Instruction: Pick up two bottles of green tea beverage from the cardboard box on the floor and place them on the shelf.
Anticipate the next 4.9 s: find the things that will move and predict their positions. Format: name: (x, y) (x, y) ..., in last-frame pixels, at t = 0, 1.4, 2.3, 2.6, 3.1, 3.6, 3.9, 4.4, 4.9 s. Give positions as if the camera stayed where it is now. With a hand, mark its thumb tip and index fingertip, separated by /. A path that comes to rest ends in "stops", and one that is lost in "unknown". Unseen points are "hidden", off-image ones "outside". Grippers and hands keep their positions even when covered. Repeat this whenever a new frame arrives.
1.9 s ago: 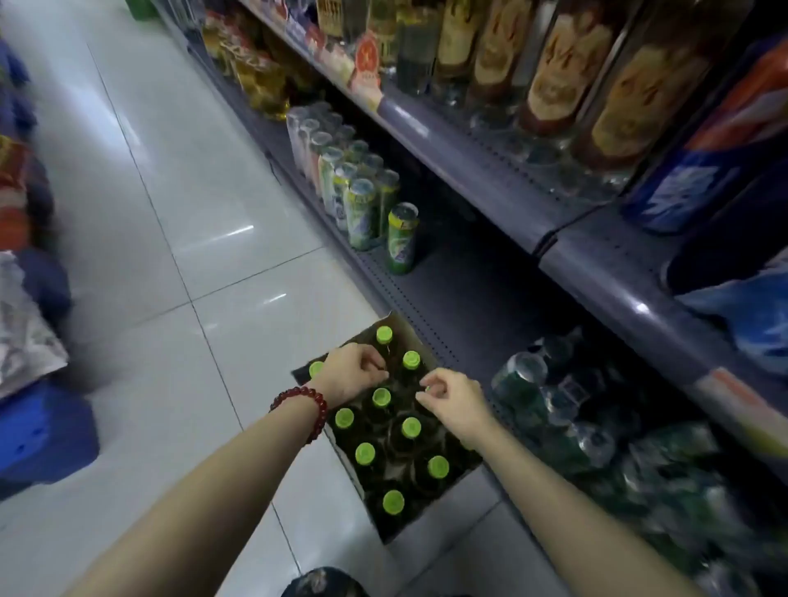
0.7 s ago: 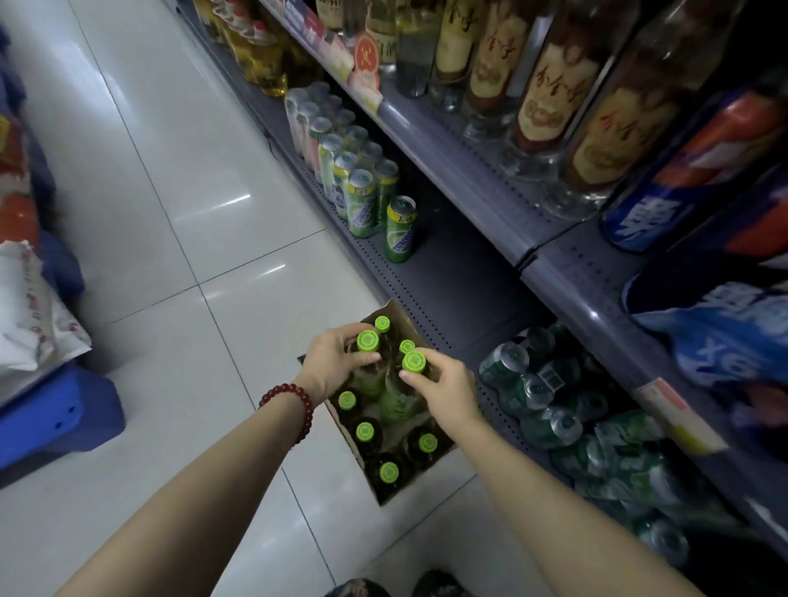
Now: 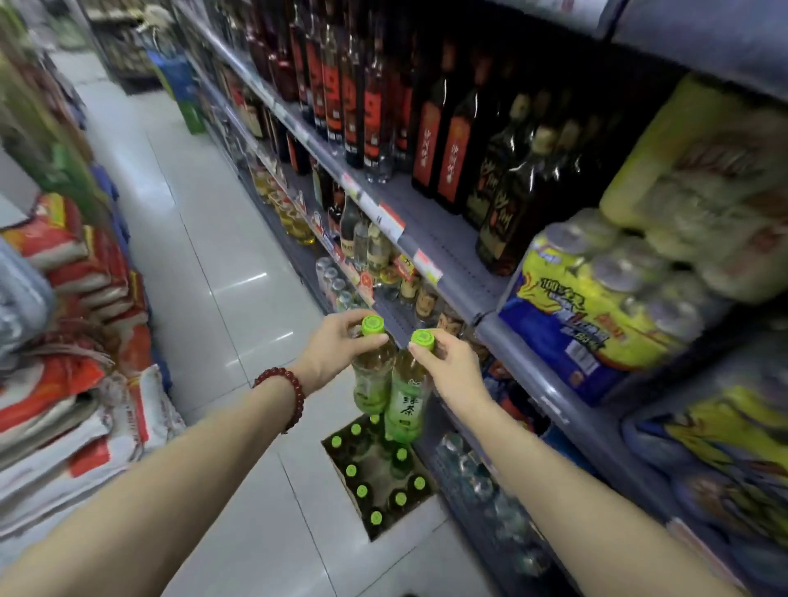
green tea bottle: (373, 367) hidden hidden hidden outside hidden hidden hidden hidden

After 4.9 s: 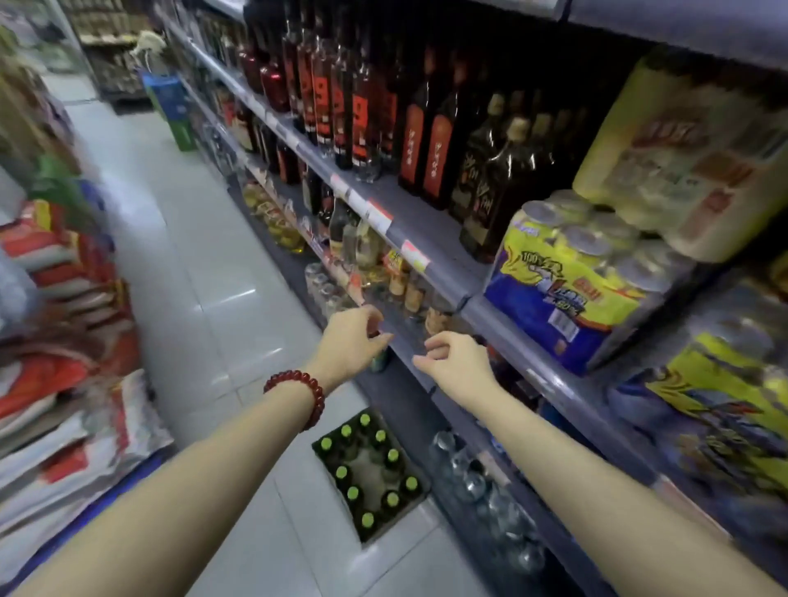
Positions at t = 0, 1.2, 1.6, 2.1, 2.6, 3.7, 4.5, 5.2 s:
green tea bottle: (355, 499) (355, 499) (352, 499) (353, 498) (351, 468) (458, 55) hidden hidden
green tea bottle: (367, 523) (367, 523) (366, 521) (368, 514) (371, 478) (565, 159) hidden hidden
left hand: (389, 331)/(382, 323) (358, 489)/(358, 478) (359, 498)/(357, 481) (359, 496)/(355, 482) (363, 451)/(354, 436) outside unknown
right hand: (414, 356)/(424, 344) (364, 512)/(369, 499) (359, 525)/(365, 509) (365, 514)/(370, 501) (372, 461)/(376, 454) (581, 23)/(579, 71) unknown

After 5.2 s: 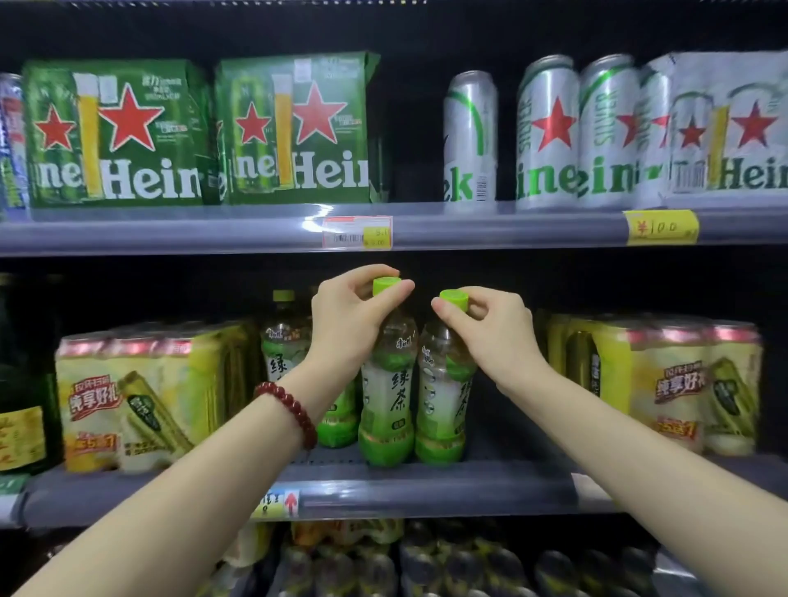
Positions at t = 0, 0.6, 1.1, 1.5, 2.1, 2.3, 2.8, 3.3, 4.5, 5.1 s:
green tea bottle: (388, 375) (385, 381) (382, 376) (386, 367) (389, 363) (389, 362) (374, 361) stops
green tea bottle: (445, 379) (438, 378) (436, 376) (435, 368) (433, 362) stops
left hand: (412, 283)/(402, 272) (403, 298)/(398, 284) (410, 419)/(381, 393) (400, 407)/(372, 393) (398, 402)/(366, 380) (391, 398)/(353, 371) (366, 427)/(357, 405) (91, 529)/(80, 509) outside outside
right hand: (432, 298)/(434, 299) (419, 306)/(427, 298) (418, 408)/(427, 387) (418, 405)/(431, 380) (417, 396)/(435, 381) (420, 402)/(437, 393) (401, 429)/(413, 415) (183, 503)/(186, 480) outside outside

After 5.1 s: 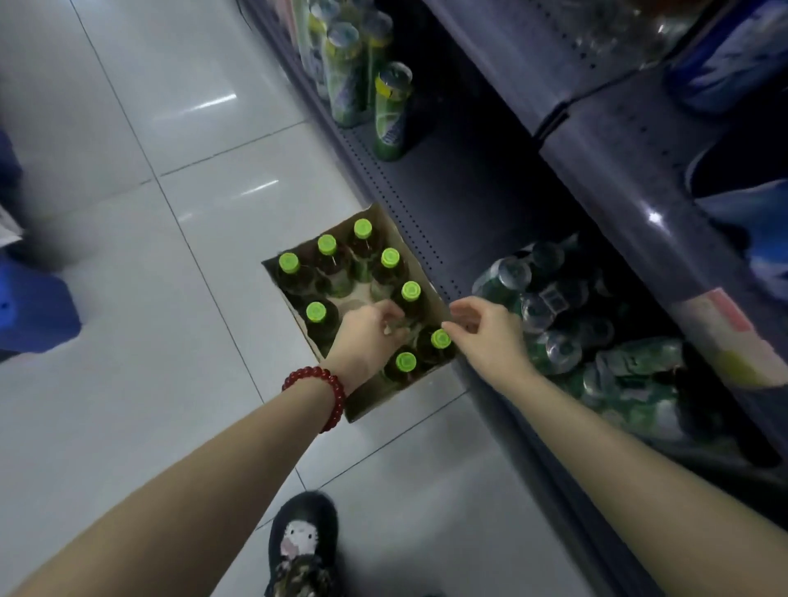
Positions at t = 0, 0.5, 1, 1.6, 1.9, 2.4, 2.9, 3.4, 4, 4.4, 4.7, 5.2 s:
green tea bottle: (403, 367) (404, 365) (398, 358) (355, 309) hidden hidden hidden hidden hidden hidden hidden hidden
green tea bottle: (435, 345) (433, 346) (431, 347) (415, 319) hidden hidden hidden hidden hidden hidden hidden hidden
left hand: (407, 328)/(402, 313) (420, 369)/(412, 342) (412, 358)/(404, 332) (380, 287)/(372, 261) outside unknown
right hand: (440, 325)/(445, 309) (427, 340)/(433, 321) (424, 345)/(435, 323) (407, 297)/(420, 280) outside unknown

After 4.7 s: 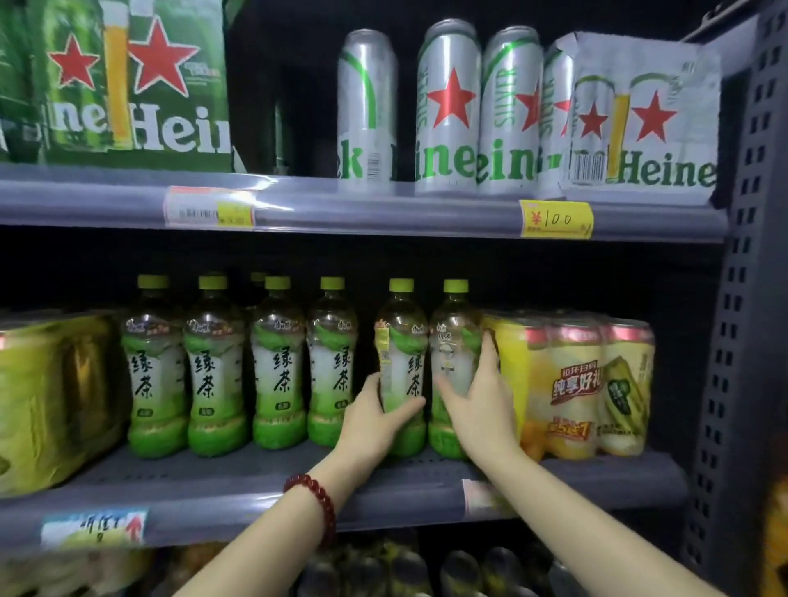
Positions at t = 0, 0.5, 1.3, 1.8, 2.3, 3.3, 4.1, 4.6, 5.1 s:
green tea bottle: (401, 367) (391, 365) (386, 356) (380, 363) stops
green tea bottle: (453, 367) (443, 364) (434, 361) (421, 347) stops
left hand: (426, 396)/(397, 369) (405, 392)/(369, 378) (385, 397)/(368, 386) (346, 431)/(326, 392) outside outside outside outside outside
right hand: (438, 372)/(482, 329) (429, 395)/(468, 367) (422, 391)/(459, 366) (381, 433)/(394, 400) outside outside outside outside outside

